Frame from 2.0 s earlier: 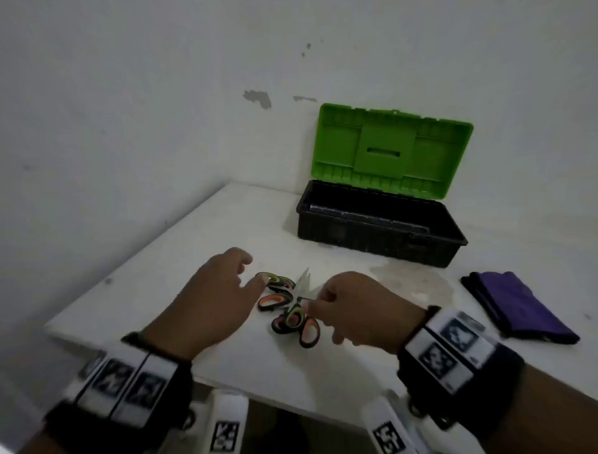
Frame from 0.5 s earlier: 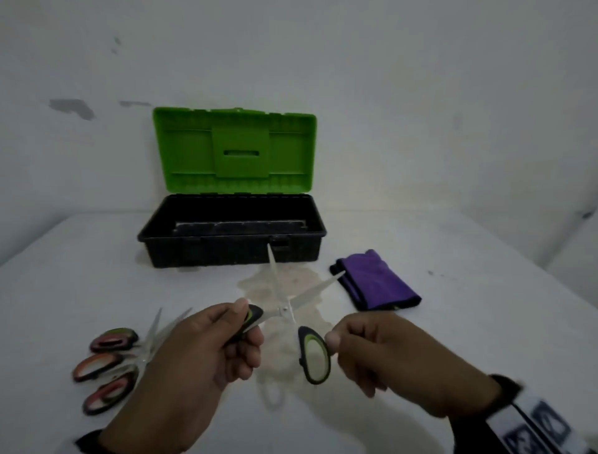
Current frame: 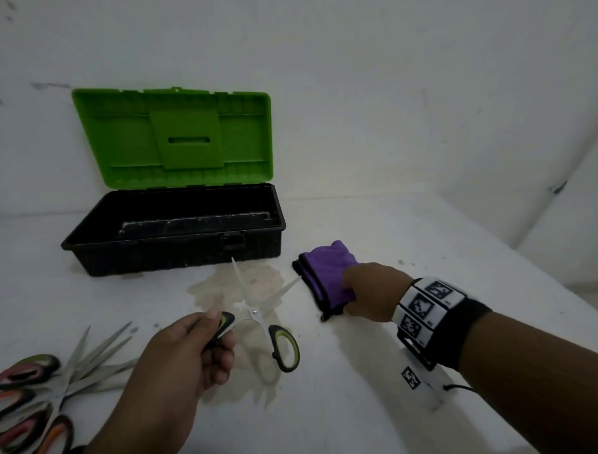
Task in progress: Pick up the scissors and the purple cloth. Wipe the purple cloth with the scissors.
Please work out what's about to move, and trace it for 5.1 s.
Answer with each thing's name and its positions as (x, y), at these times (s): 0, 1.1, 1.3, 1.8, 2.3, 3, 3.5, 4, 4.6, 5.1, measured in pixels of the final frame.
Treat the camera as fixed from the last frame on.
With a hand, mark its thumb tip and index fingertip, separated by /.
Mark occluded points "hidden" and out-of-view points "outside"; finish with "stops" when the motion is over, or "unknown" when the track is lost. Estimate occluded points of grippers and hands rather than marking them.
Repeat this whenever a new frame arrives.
black and green scissors: (255, 315) (146, 309) (134, 299) (145, 296) (157, 301) (127, 293) (145, 299) (154, 301) (147, 303) (147, 301)
purple cloth with black trim: (329, 274) (288, 353) (270, 330) (208, 351) (197, 362) (250, 316) (215, 370) (220, 378) (224, 373) (231, 349)
left hand: (221, 310)/(236, 324) (87, 315)/(117, 329) (72, 307)/(105, 324) (78, 304)/(110, 318) (89, 308)/(123, 323) (57, 305)/(90, 321) (79, 308)/(108, 329) (89, 305)/(108, 338) (87, 304)/(97, 344) (84, 306)/(97, 341)
right hand: (342, 305)/(346, 289) (306, 291)/(272, 302) (307, 262)/(272, 263) (208, 299)/(199, 268) (179, 301)/(192, 269) (281, 224)/(276, 221) (175, 294)/(155, 289) (168, 281)/(185, 292) (179, 275)/(196, 287) (193, 260)/(211, 273)

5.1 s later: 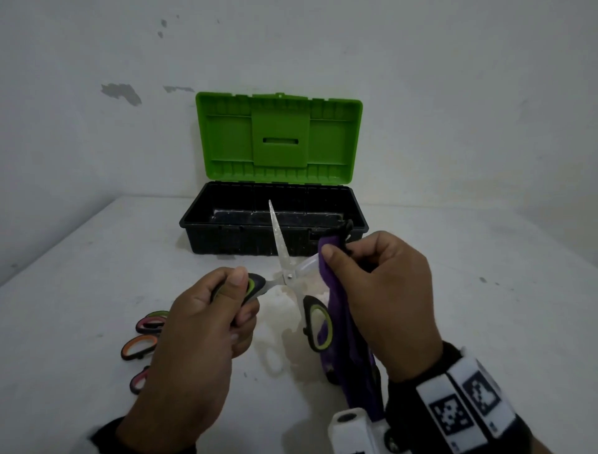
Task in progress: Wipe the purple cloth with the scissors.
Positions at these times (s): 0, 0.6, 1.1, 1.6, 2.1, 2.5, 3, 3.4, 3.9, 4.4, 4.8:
black and green scissors: (288, 277) (285, 273) (289, 274) (284, 272) (284, 264) (291, 267) (287, 265) (287, 266) (290, 270) stops
purple cloth with black trim: (348, 332) (365, 317) (348, 326) (352, 316) (343, 327) (347, 328) (354, 316) (359, 316) (341, 339) (340, 348) (357, 322)
left hand: (243, 273)/(254, 303) (240, 270)/(251, 304) (251, 275)/(264, 288) (246, 271)/(259, 290) (239, 259)/(247, 283) (243, 262)/(263, 284) (238, 263)/(247, 290) (239, 258)/(246, 288) (249, 259)/(262, 297) (250, 256)/(261, 295) (245, 259)/(255, 296)
right hand: (325, 248)/(341, 261) (371, 220)/(377, 230) (322, 239)/(340, 253) (337, 231)/(351, 247) (312, 259)/(335, 260) (320, 249)/(344, 263) (338, 232)/(359, 253) (352, 220)/(375, 246) (308, 249)/(330, 268) (302, 247)/(328, 269) (345, 226)/(366, 252)

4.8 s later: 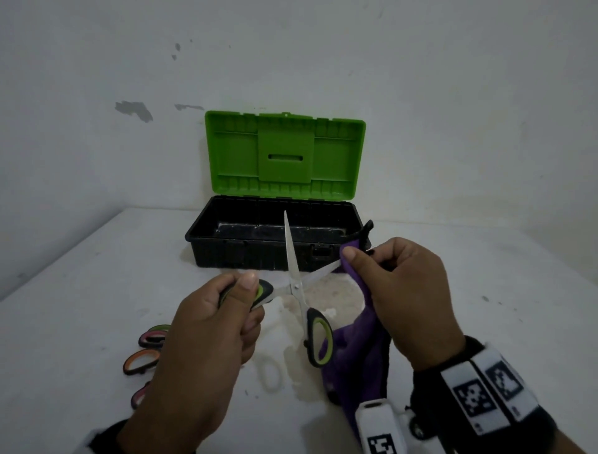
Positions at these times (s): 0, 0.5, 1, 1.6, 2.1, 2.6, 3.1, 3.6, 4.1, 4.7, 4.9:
black and green scissors: (295, 288) (296, 266) (299, 295) (301, 304) (299, 301) (295, 305) (291, 303) (301, 299) (295, 304) (294, 298) (294, 298)
purple cloth with black trim: (360, 342) (359, 348) (392, 353) (358, 365) (361, 352) (357, 357) (374, 342) (355, 359) (371, 339) (358, 347) (352, 349)
left hand: (251, 277)/(260, 315) (261, 257)/(255, 276) (255, 245)/(283, 270) (270, 252)/(287, 279) (266, 248)/(282, 279) (261, 252)/(279, 280) (267, 254)/(279, 277) (292, 258)/(296, 273) (267, 248)/(283, 275) (265, 249)/(287, 272) (266, 248)/(289, 268)
right hand: (349, 245)/(369, 272) (345, 290)/(344, 305) (363, 271)/(382, 271) (312, 283)/(341, 296) (322, 260)/(352, 277) (318, 267)/(348, 283) (349, 237)/(376, 258) (309, 263)/(337, 283) (358, 231)/(379, 257) (324, 267)/(351, 285) (312, 278)/(337, 293)

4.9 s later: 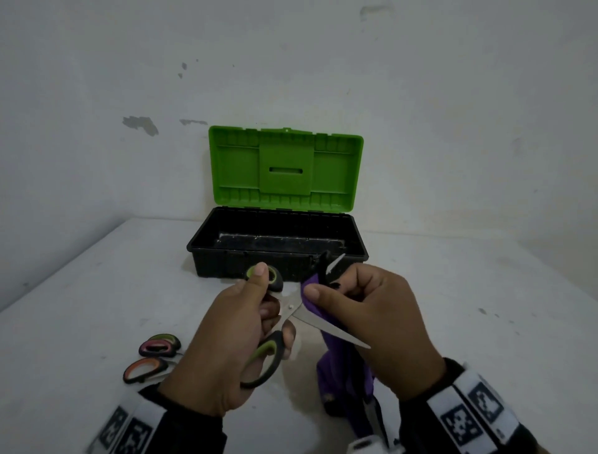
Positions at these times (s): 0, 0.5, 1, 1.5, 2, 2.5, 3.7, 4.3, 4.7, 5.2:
black and green scissors: (291, 308) (289, 308) (289, 307) (291, 309) (282, 302) (308, 279) (299, 280) (302, 289) (305, 291) (304, 293)
purple cloth with black trim: (346, 359) (351, 355) (368, 339) (366, 343) (366, 350) (349, 357) (370, 353) (344, 366) (348, 361) (349, 364)
left hand: (265, 260)/(286, 279) (266, 262)/(287, 283) (263, 258)/(284, 282) (269, 257)/(279, 284) (253, 254)/(270, 271) (308, 291)/(306, 275) (325, 301)/(288, 290) (331, 316)/(286, 308) (335, 317)/(285, 313) (335, 325)/(283, 319)
right hand: (308, 289)/(332, 304) (328, 268)/(350, 289) (355, 243)/(376, 267) (346, 249)/(370, 272) (364, 253)/(366, 279) (325, 256)/(320, 302) (374, 273)/(363, 276) (313, 281)/(327, 289) (329, 266)/(345, 284) (333, 264)/(351, 285)

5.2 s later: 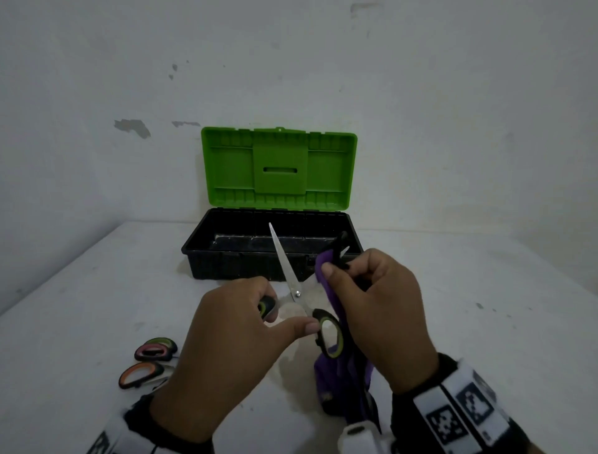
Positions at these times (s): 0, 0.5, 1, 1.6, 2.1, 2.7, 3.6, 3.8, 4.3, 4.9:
black and green scissors: (297, 294) (296, 296) (297, 295) (296, 298) (290, 296) (299, 296) (299, 300) (301, 303) (296, 314) (304, 308)
purple cloth with black trim: (344, 363) (354, 343) (338, 357) (341, 356) (364, 346) (344, 365) (356, 351) (366, 348) (392, 350) (353, 363)
left hand: (329, 325)/(276, 320) (326, 322)/(279, 321) (320, 310)/(279, 308) (315, 344)/(278, 326) (316, 317)/(272, 313) (326, 321)/(280, 314) (326, 331)/(277, 322) (327, 331)/(281, 322) (267, 300)/(282, 294) (271, 260)/(276, 274)
right hand: (327, 263)/(345, 284) (342, 247)/(358, 268) (312, 270)/(327, 289) (319, 264)/(334, 286) (357, 251)/(374, 269) (322, 277)/(343, 295) (347, 257)/(365, 282) (376, 246)/(388, 272) (413, 250)/(427, 273) (320, 298)/(335, 302)

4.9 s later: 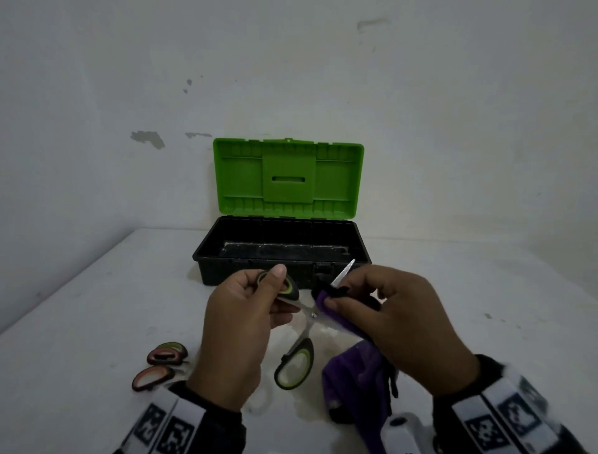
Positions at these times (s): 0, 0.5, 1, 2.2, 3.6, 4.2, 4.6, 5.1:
black and green scissors: (312, 315) (300, 318) (301, 320) (300, 319) (306, 326) (298, 324) (310, 316) (306, 319)
purple cloth with black trim: (360, 370) (340, 380) (344, 376) (378, 357) (358, 365) (373, 356) (345, 372) (346, 368)
left hand: (280, 268)/(285, 281) (268, 260)/(277, 273) (268, 257)/(277, 274) (267, 261)/(278, 276) (278, 260)/(286, 282) (283, 257)/(283, 274) (304, 262)/(296, 273) (296, 262)/(292, 273)
right hand: (328, 305)/(342, 309) (298, 318)/(318, 330) (310, 304)/(333, 324) (378, 259)/(391, 280) (341, 287)/(357, 305) (360, 264)/(376, 279) (319, 288)/(336, 304) (323, 288)/(339, 305)

